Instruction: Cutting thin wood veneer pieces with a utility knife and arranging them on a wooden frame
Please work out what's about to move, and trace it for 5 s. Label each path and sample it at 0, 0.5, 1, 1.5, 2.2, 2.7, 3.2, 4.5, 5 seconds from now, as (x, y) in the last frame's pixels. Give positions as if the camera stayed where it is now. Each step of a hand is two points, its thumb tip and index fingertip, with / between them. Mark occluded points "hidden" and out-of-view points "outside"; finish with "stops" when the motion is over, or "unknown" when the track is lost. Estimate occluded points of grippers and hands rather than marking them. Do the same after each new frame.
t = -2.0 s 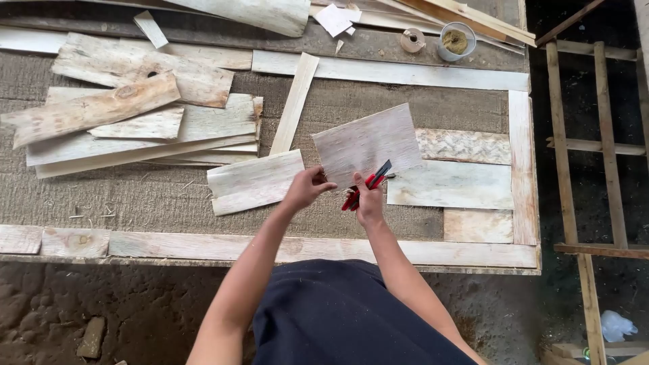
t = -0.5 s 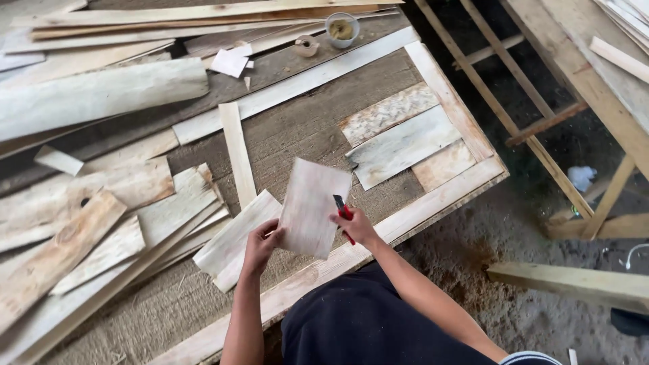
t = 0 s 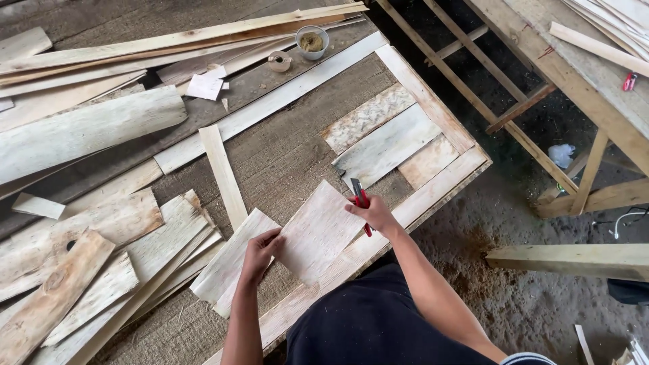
red utility knife: (362, 205) (380, 171) (424, 123) (422, 96) (405, 61) (400, 73) stops
short pinkish veneer piece: (316, 231) (336, 198) (377, 146) (375, 119) (362, 87) stops
left hand: (281, 237)/(281, 228) (307, 218)/(294, 210) (346, 161)/(347, 154) (350, 138)/(339, 132) (338, 108)/(328, 105) (346, 113)/(337, 108) (348, 115)/(337, 107) (339, 108)/(334, 108) (344, 108)/(335, 104)
right hand: (345, 208)/(349, 206) (370, 169)/(366, 172) (412, 122)/(409, 126) (407, 102)/(408, 98) (397, 68)/(396, 67) (396, 81)/(395, 83) stops

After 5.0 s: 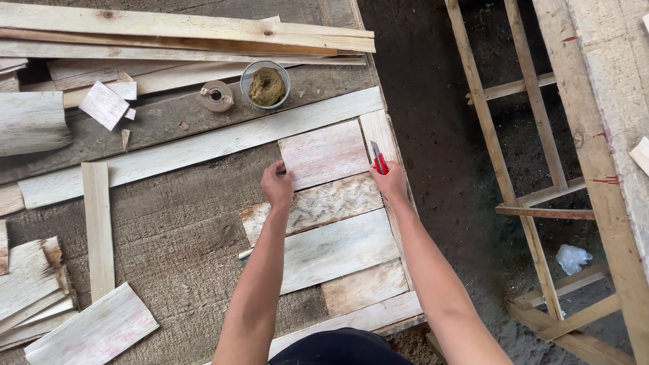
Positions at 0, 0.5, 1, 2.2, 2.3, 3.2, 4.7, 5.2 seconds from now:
red utility knife: (380, 164) (383, 165) (383, 168) (403, 228) (409, 233) (406, 251) (324, 309) (243, 311)
gray-white veneer piece with dark stain: (327, 252) (327, 252) (327, 252) (320, 252) (322, 254) (319, 254) (222, 337) (191, 318)
left hand: (293, 175)/(283, 165) (295, 176)/(286, 164) (299, 187)/(290, 174) (241, 261)/(237, 253) (245, 269)/(236, 264) (264, 299)/(249, 291) (154, 331)/(152, 326) (144, 295)/(141, 290)
right hand: (368, 170)/(370, 169) (369, 170)/(371, 168) (370, 174)/(371, 170) (394, 233)/(397, 227) (397, 239)/(401, 233) (397, 256)/(400, 248) (310, 309)/(314, 296) (234, 321)/(238, 315)

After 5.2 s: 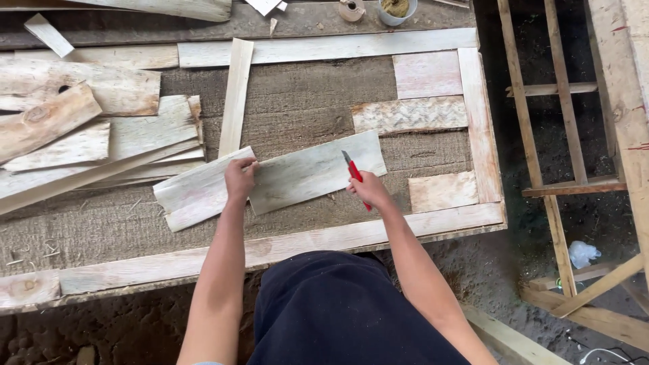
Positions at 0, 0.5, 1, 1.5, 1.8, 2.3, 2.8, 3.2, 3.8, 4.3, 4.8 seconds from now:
red utility knife: (356, 176) (298, 169) (292, 169) (298, 193) (314, 215) (356, 193) (360, 195) (356, 199) stops
white veneer piece with pink streaks: (203, 190) (203, 190) (203, 190) (203, 190) (203, 190) (209, 189) (203, 184) (167, 131) (130, 86) (130, 86) (139, 91)
left hand: (257, 164)/(255, 158) (281, 193)/(279, 171) (280, 191)/(278, 170) (282, 193)/(278, 169) (281, 187)/(278, 166) (221, 186)/(215, 164) (210, 179)/(206, 167) (148, 130)/(144, 133) (241, 159)/(221, 148) (138, 127)/(103, 126) (138, 136)/(106, 128)
right hand: (349, 181)/(347, 183) (300, 176)/(304, 182) (294, 176)/(298, 182) (298, 206)/(303, 215) (315, 226)/(319, 235) (342, 189)/(345, 193) (350, 189)/(354, 192) (347, 192)/(350, 194) (344, 197)/(347, 199) stops

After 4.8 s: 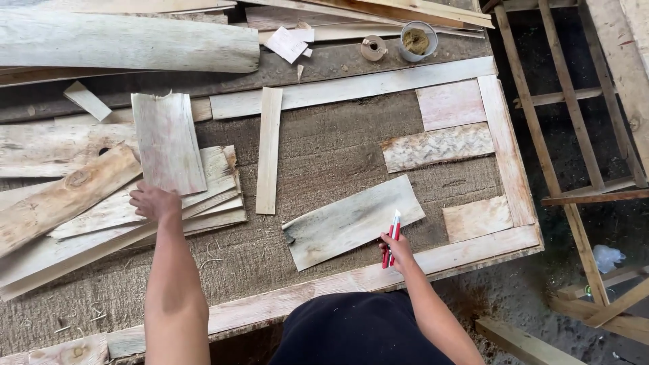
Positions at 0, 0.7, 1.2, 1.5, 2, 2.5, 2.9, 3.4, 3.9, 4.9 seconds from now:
red utility knife: (391, 238) (391, 240) (392, 239) (391, 238) (391, 238) (392, 245) (376, 259) (384, 256) (388, 240) (380, 238)
white veneer piece with pink streaks: (168, 144) (267, 41) (290, 66) stops
narrow pale wood strip: (269, 151) (269, 151) (268, 150) (266, 157) (272, 189) (289, 227) (279, 242) (300, 239) (297, 240) (306, 213)
left hand: (173, 191)/(143, 187) (261, 97)/(256, 89) (276, 163)/(255, 152) (267, 163)/(256, 158) (279, 197)/(266, 192) (295, 231)/(281, 227) (285, 237)/(286, 227) (300, 241)/(293, 230) (297, 250)/(286, 234) (304, 218)/(298, 208)
right hand: (380, 234)/(384, 235) (379, 235)/(383, 237) (381, 235)/(385, 237) (379, 235)/(384, 237) (380, 234)/(383, 235) (382, 243)/(382, 240) (365, 255)/(365, 253) (369, 254)/(371, 252) (377, 233)/(381, 235) (369, 235)/(370, 236)

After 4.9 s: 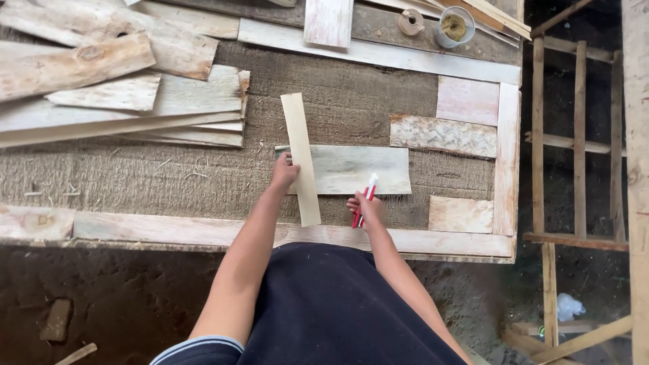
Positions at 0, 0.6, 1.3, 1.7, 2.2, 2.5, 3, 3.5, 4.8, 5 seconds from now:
red utility knife: (366, 200) (334, 203) stops
left hand: (298, 164)/(295, 154) (311, 169)/(300, 147) (311, 176)/(301, 146) (310, 177)/(300, 146) (312, 177)/(301, 148) (312, 177)/(303, 148) (314, 181)/(313, 158) stops
right hand: (356, 194)/(357, 197) (320, 206)/(322, 203) (318, 206)/(319, 203) (318, 205)/(318, 203) (319, 206)/(320, 203) (319, 206)/(320, 203) (319, 206)/(320, 203) (321, 204)/(321, 204) (318, 210)/(320, 205) (318, 209)/(320, 205)

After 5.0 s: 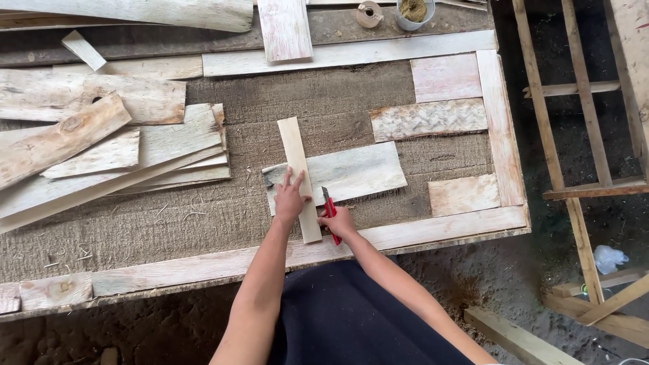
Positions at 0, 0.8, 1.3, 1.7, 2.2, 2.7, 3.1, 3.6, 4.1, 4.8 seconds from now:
red utility knife: (331, 213) (331, 211) (320, 170) (309, 170) (309, 175) (319, 214) (319, 184) (308, 165) (313, 190) (319, 200)
right hand: (319, 222)/(320, 217) (319, 217)/(320, 215) (317, 182)/(322, 181) (304, 185)/(312, 182) (305, 187)/(312, 187) (314, 230)/(321, 230) (319, 197)/(322, 184) (305, 180)/(308, 162) (311, 205)/(315, 189) (316, 214)/(320, 194)

